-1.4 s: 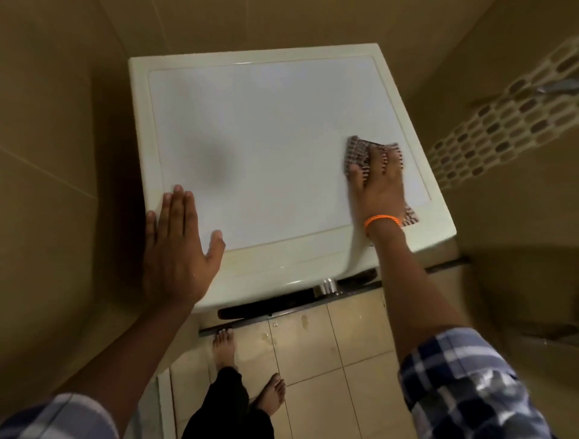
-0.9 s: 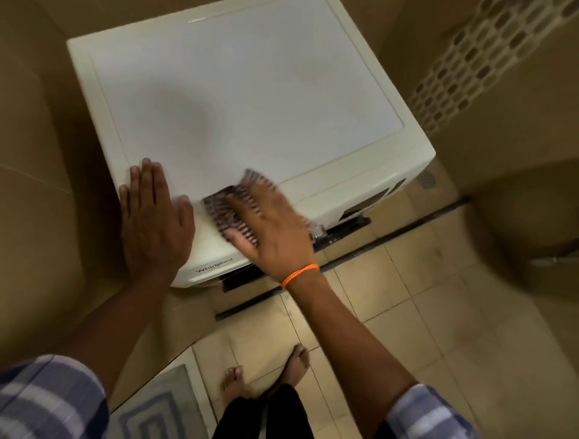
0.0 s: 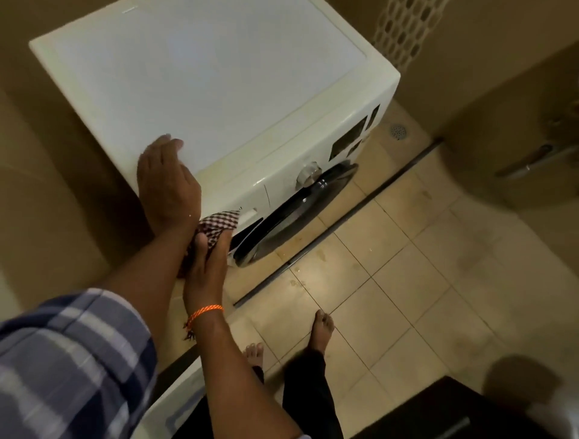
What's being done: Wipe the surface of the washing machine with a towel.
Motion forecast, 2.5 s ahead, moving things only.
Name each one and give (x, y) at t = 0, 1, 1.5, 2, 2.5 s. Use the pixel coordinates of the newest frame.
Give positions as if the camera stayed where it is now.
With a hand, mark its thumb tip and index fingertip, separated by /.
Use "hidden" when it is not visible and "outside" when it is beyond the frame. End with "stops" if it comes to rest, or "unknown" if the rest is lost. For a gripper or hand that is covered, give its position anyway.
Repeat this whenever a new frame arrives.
red and white checkered towel: (214, 232) (559, 248) outside outside outside
left hand: (168, 162)/(175, 140) (551, 242)/(507, 225) outside outside outside
right hand: (202, 227)/(231, 214) outside outside outside outside

